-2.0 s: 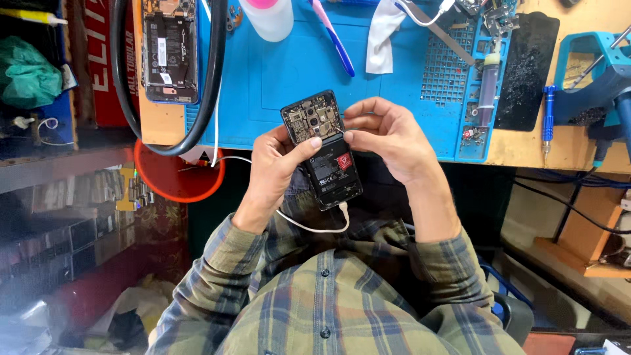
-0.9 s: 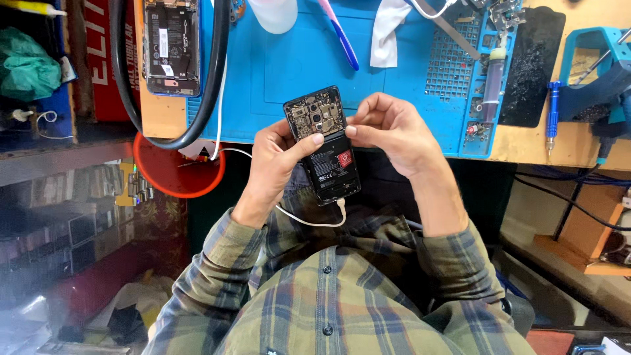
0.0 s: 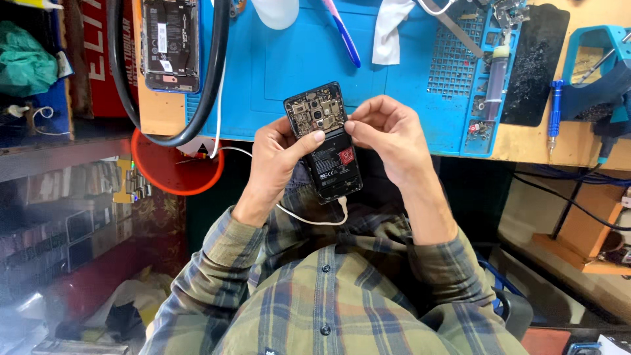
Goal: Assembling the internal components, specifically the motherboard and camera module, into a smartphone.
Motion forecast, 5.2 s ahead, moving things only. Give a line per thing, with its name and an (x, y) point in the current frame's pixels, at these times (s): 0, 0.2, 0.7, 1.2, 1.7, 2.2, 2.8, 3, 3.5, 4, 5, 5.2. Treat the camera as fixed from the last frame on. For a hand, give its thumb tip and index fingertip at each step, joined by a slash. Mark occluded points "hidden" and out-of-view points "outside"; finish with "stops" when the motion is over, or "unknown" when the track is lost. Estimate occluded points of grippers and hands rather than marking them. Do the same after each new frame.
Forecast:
black smartphone with exposed motherboard and battery: (323, 143) (322, 143) (322, 144) (322, 145) (322, 145) (324, 149) (325, 149) (323, 147) (349, 120) (369, 120) (335, 152) (335, 153)
white charging cable: (303, 220) (303, 220) (303, 220) (303, 220) (303, 220) (303, 220) (303, 220) (300, 228) (312, 239) (319, 256) (302, 262) (302, 267)
left hand: (329, 130)/(320, 120) (329, 131)/(320, 122) (329, 133)/(320, 122) (331, 132)/(322, 120) (329, 135)/(321, 123) (331, 136)/(322, 126) (330, 136)/(321, 126) (327, 134)/(319, 124) (311, 131)/(323, 123) (299, 125)/(309, 120) (351, 146)/(347, 133) (356, 140)/(349, 136)
right hand: (345, 125)/(354, 115) (343, 125)/(352, 114) (344, 129)/(352, 115) (343, 127)/(348, 113) (337, 128)/(335, 117) (319, 127)/(324, 112) (325, 121)/(322, 111) (340, 112)/(340, 87) (347, 164)/(354, 107) (415, 130)/(357, 114) (365, 140)/(323, 124) (366, 135)/(322, 123)

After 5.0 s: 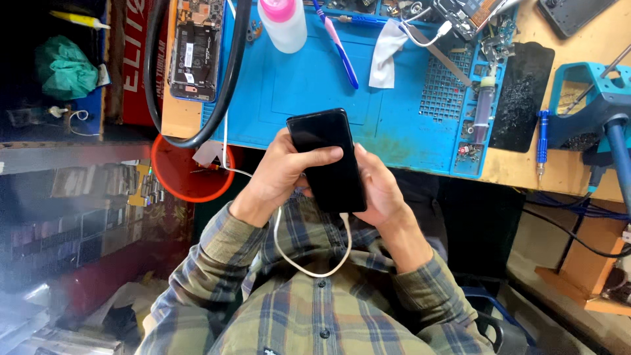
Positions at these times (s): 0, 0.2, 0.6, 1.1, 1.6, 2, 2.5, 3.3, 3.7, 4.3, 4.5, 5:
black smartphone with exposed motherboard and battery: (327, 161) (327, 162) (327, 159) (329, 161) (330, 162) (330, 162) (332, 162) (347, 137) (338, 140) (291, 115) (250, 93) (273, 95)
white charging cable: (291, 262) (289, 267) (286, 267) (287, 268) (288, 268) (288, 268) (289, 268) (312, 206) (308, 205) (307, 192) (307, 196) (329, 213)
left hand: (341, 156)/(339, 145) (345, 150)/(340, 147) (346, 139)/(336, 140) (347, 142)/(335, 144) (348, 140)/(336, 143) (348, 140)/(335, 144) (352, 139)/(342, 139) (336, 166)/(352, 149) (323, 144)/(333, 152) (270, 116)/(270, 131) (228, 100)/(234, 114) (253, 103)/(258, 112)
right hand: (356, 152)/(319, 136) (356, 149)/(318, 135) (357, 145)/(319, 139) (355, 144)/(320, 140) (355, 147)/(320, 144) (355, 146)/(319, 145) (355, 148)/(319, 146) (333, 173)/(396, 124) (320, 176)/(385, 127) (336, 182)/(338, 182) (343, 185)/(331, 180) (412, 181)/(407, 165)

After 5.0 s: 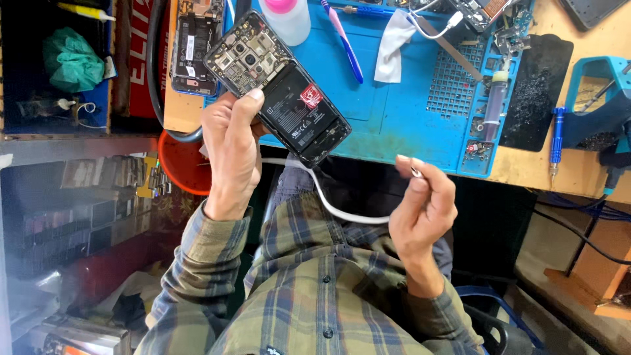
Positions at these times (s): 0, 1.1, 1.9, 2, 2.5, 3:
black smartphone with exposed motherboard and battery: (277, 89) (294, 113) (308, 139) (305, 141) (302, 145) (313, 138)
white charging cable: (332, 210) (299, 254) (272, 263) (267, 260) (265, 246) (275, 246)
left hand: (256, 97)/(262, 106) (275, 109)/(279, 114) (295, 129)/(299, 127) (291, 128)/(295, 124) (291, 129)/(295, 121) (304, 141)/(307, 129)
right hand: (419, 181)/(414, 164) (333, 182)/(321, 178) unknown

